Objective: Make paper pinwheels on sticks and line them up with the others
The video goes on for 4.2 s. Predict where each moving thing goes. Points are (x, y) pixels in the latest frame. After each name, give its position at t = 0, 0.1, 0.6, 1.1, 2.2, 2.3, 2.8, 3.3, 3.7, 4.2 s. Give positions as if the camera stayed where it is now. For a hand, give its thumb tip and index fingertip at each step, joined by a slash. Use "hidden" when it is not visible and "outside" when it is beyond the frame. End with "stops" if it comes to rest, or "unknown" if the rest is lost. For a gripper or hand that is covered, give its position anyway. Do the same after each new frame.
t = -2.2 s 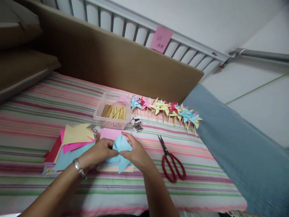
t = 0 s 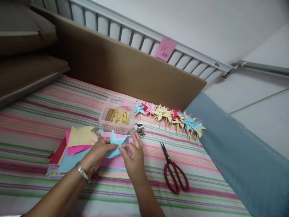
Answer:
light blue paper pinwheel: (117, 144) (118, 144) (118, 145) (120, 147) (126, 145) (125, 144) (122, 144) (113, 139) (110, 137) (114, 142)
left hand: (121, 145)/(120, 147) (121, 145)/(120, 147) (121, 146)/(121, 148) (121, 149)/(121, 149) (127, 145)/(129, 144) (127, 144)/(127, 143) (123, 144)/(124, 143) (115, 138)/(113, 139) (113, 135)/(110, 137) (118, 140)/(117, 140)
right hand: (122, 148)/(121, 149) (122, 148)/(121, 150) (123, 148)/(122, 150) (127, 148)/(129, 134) (128, 145)/(134, 132) (127, 145)/(132, 132) (125, 145)/(131, 132) (121, 147)/(124, 135) (122, 150)/(116, 142) (119, 150)/(117, 150)

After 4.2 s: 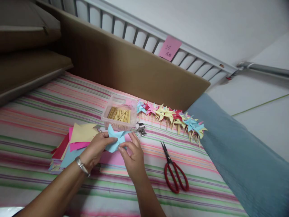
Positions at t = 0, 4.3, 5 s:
light blue paper pinwheel: (116, 139) (89, 215) (112, 129)
left hand: (120, 138)/(119, 138) outside/(94, 216) (113, 131)/(110, 133)
right hand: (121, 148)/(119, 148) (141, 131)/(143, 131) (126, 150)/(122, 150)

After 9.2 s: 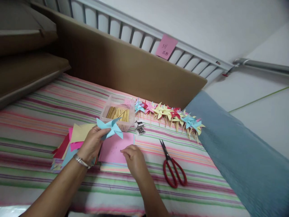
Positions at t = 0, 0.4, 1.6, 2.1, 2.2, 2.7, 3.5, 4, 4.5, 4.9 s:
light blue paper pinwheel: (111, 128) (111, 128) (111, 127) (112, 128) (112, 128) (113, 129) (125, 139) stops
small metal pin: (121, 151) (121, 149) hidden hidden hidden hidden (126, 143) stops
right hand: (126, 153)/(120, 152) (123, 150)/(119, 149) (122, 154)/(118, 148) (123, 147)/(120, 146) (123, 148)/(121, 144) (128, 144)/(124, 144) (129, 145)/(127, 145) stops

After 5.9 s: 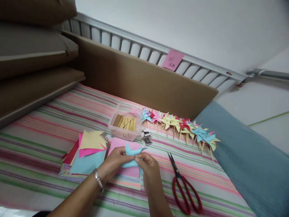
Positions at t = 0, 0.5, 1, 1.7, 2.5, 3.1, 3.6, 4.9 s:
light blue paper pinwheel: (133, 155) (133, 157) (133, 154) (83, 120) (102, 132) (131, 153) (133, 154) (130, 153)
wooden stick: hidden hidden hidden hidden (139, 143) (145, 148) (140, 157) (137, 153)
left hand: (137, 157)/(139, 153) (138, 157)/(139, 153) (135, 153)/(134, 153) (87, 122)/(83, 120) (104, 131)/(106, 129) (133, 152)/(131, 155) (132, 150)/(134, 152) (129, 148)/(129, 149)
right hand: (136, 158)/(137, 158) (136, 157)/(137, 158) (141, 157)/(140, 156) (114, 120)/(114, 119) (140, 133)/(137, 126) (147, 149)/(143, 151) (139, 155)/(136, 154) (137, 154)/(134, 154)

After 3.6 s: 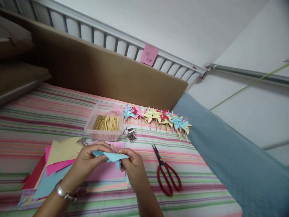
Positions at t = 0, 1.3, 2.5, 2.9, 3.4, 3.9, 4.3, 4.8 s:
light blue paper pinwheel: (112, 157) (108, 157) (108, 158) (108, 156) (106, 155) (105, 155) (105, 147) (93, 138)
wooden stick: (121, 158) (118, 155) (118, 155) (118, 154) (119, 156) (119, 156) (118, 157) (110, 152)
left hand: (111, 154)/(113, 155) (107, 152)/(108, 153) (106, 153)/(107, 154) (106, 151)/(105, 152) (104, 151)/(103, 152) (105, 151)/(102, 151) (103, 146)/(101, 138) (91, 138)/(89, 132)
right hand: (121, 156)/(117, 156) (119, 156)/(114, 157) (119, 156)/(114, 156) (118, 157)/(113, 157) (117, 157)/(112, 157) (117, 158)/(112, 159) (117, 158)/(112, 154) (117, 160)/(115, 161)

